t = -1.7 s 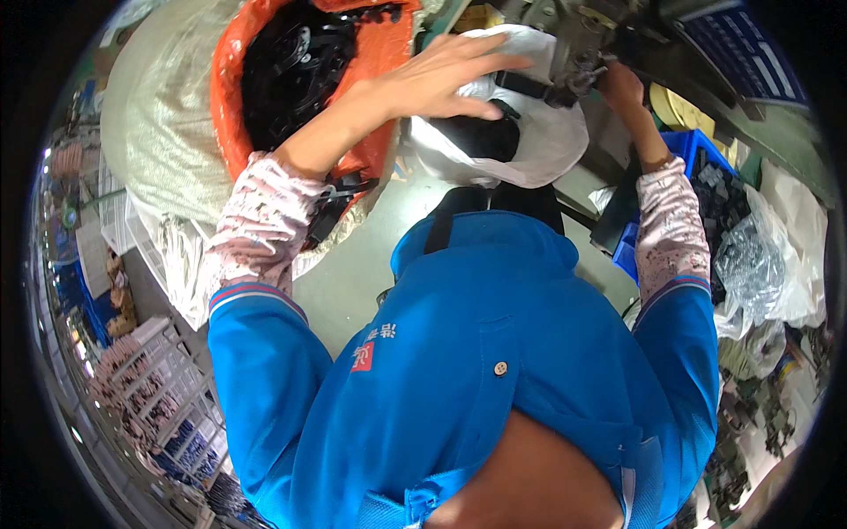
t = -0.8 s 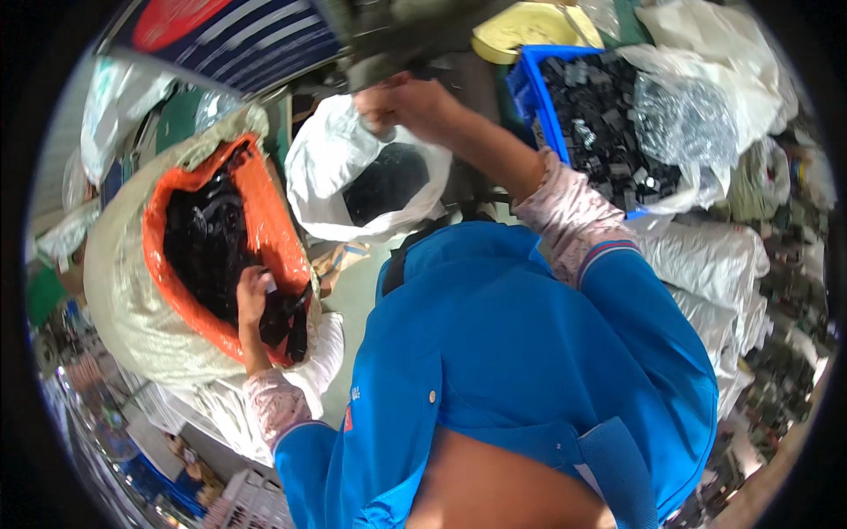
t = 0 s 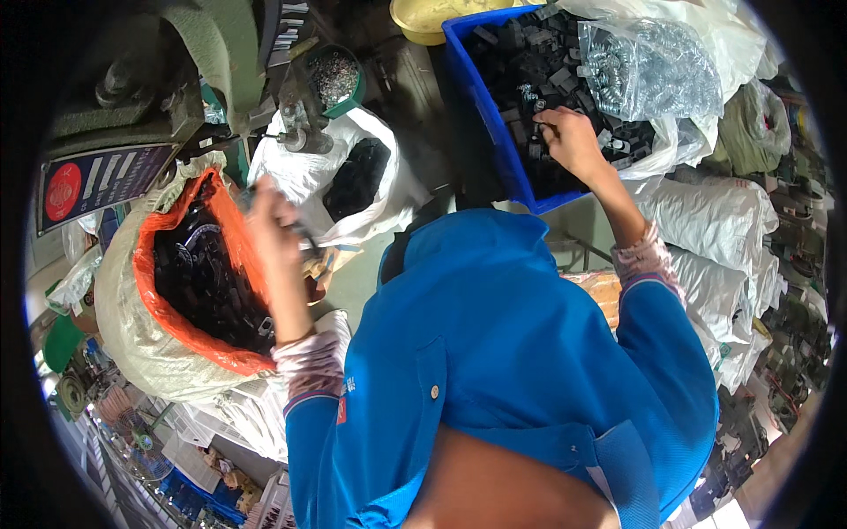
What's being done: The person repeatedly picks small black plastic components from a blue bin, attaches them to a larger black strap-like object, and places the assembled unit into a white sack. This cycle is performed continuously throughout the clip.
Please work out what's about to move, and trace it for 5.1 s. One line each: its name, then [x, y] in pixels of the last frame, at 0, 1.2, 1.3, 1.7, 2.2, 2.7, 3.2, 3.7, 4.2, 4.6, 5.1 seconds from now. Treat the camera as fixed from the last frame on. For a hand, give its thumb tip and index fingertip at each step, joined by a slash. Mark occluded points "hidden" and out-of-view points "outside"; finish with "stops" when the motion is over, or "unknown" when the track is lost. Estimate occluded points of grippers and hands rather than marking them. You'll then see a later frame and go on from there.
curved black plastic strap: [299, 235] [496, 87] [496, 87] [486, 92] [481, 101] [473, 106] [420, 125] [383, 131] [353, 145] [356, 147] [388, 194]
small black plastic component: [540, 128] [534, 95] [535, 95] [529, 107] [529, 101] [509, 99] [443, 112] [404, 117] [397, 109] [400, 113] [407, 96]
left hand: [269, 187]/[269, 183] [527, 100]/[510, 86] [528, 101]/[511, 86] [517, 96]/[503, 91] [514, 98]/[502, 95] [516, 120]/[495, 93] [456, 129]/[430, 115] [432, 127]/[395, 119] [386, 124]/[374, 122] [385, 132]/[381, 132] [373, 161]/[379, 141]
right hand: [546, 129]/[536, 118] [538, 104]/[529, 87] [538, 104]/[529, 88] [537, 110]/[528, 99] [541, 108]/[535, 88] [522, 98]/[517, 88] [455, 114]/[453, 114] [427, 117]/[408, 115] [415, 113]/[401, 100] [418, 109]/[402, 95] [417, 75]/[402, 77]

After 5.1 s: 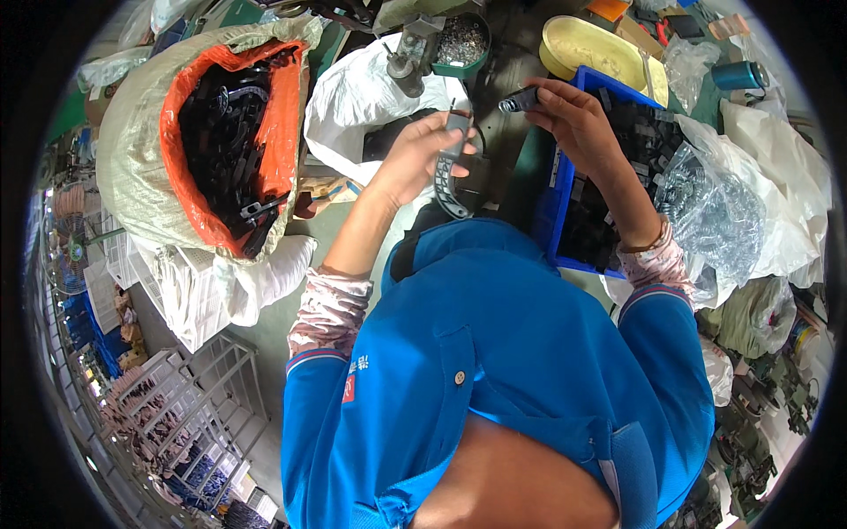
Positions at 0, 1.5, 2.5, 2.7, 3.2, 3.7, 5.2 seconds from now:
curved black plastic strap: [447, 165] [472, 136] [440, 122] [440, 110] [415, 102] [389, 85] [375, 62]
small black plastic component: [520, 101] hidden [560, 50] [562, 37] [469, 80] [428, 75] [470, 68]
left hand: [456, 130]/[471, 118] [496, 140]/[478, 140] [439, 144]/[423, 154] [447, 127]/[430, 133] [416, 124]/[399, 119] [381, 104]/[388, 73] [369, 80]/[371, 65]
right hand: [542, 91]/[527, 83] [582, 60]/[573, 56] [565, 58]/[566, 47] [571, 51]/[571, 40] [483, 96]/[467, 71] [429, 92]/[422, 67] [480, 59]/[477, 44]

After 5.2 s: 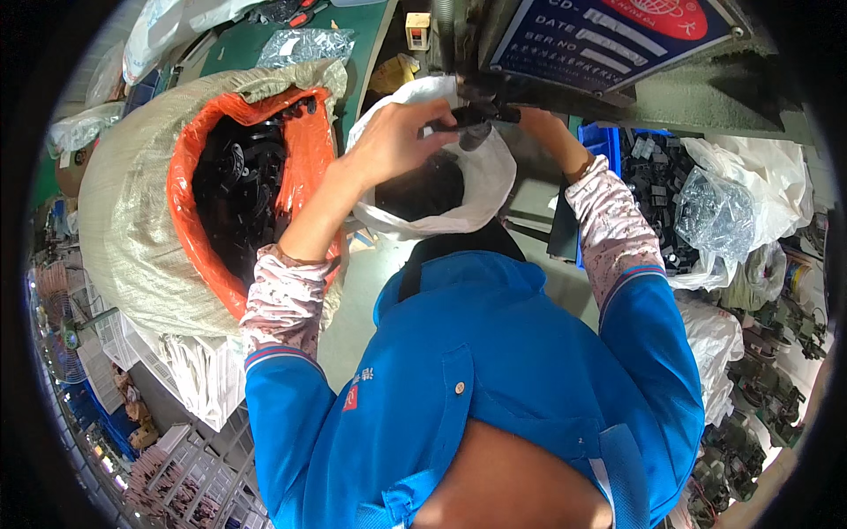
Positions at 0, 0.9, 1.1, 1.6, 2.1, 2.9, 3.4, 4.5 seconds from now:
yellow plastic scoop: [617, 97] [617, 97] [617, 97] [617, 97] [617, 97] [617, 97] [697, 92] [268, 362]
small metal wrench: [701, 121] [701, 121] [701, 121] [681, 102] [676, 81] hidden hidden hidden
left hand: [450, 140]/[447, 123] [444, 213]/[447, 207] [470, 218]/[475, 216] [501, 235]/[501, 235] [461, 271]/[460, 269] [441, 318]/[438, 315] [438, 296]/[437, 293] [284, 404]/[288, 398]
right hand: [512, 104]/[507, 89] [489, 122]/[475, 110] [470, 123]/[461, 113] [636, 117]/[636, 109] [636, 76]/[635, 72] [609, 65]/[607, 64] [699, 61]/[697, 55] [257, 351]/[266, 347]

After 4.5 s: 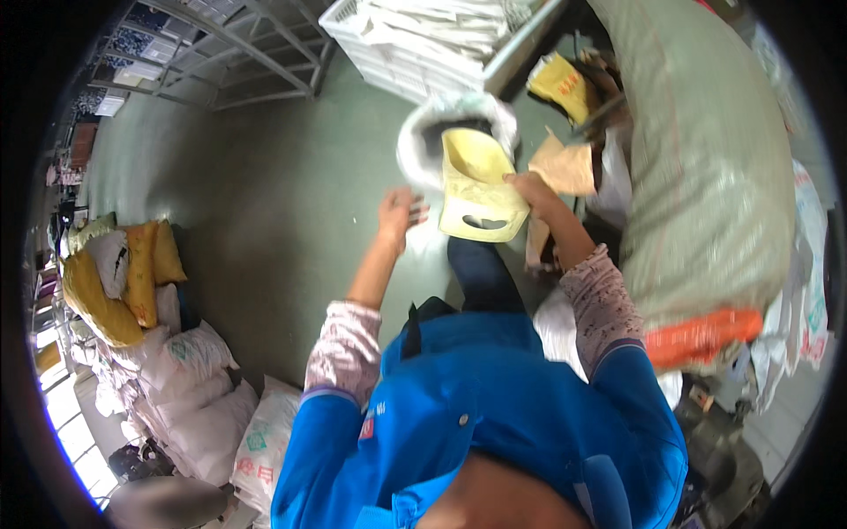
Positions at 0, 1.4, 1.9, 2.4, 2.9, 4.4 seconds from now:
yellow plastic scoop: [482, 185] [468, 190] [468, 176] [469, 190] [462, 203] [376, 292]
white woven sack with plastic liner: [443, 132] [443, 132] [443, 132] [443, 132] [454, 152] [414, 257]
handful of small black parts: hidden hidden hidden [474, 179] [458, 192] [391, 281]
left hand: [410, 192]/[411, 190] [462, 158]/[456, 148] [470, 147]/[464, 137] [449, 145]/[459, 128] [453, 130]/[457, 128] [389, 268]/[401, 254]
right hand: [500, 173]/[497, 182] [482, 196]/[496, 191] [483, 178]/[487, 180] [475, 203]/[492, 197] [481, 206]/[483, 214] [399, 287]/[411, 285]

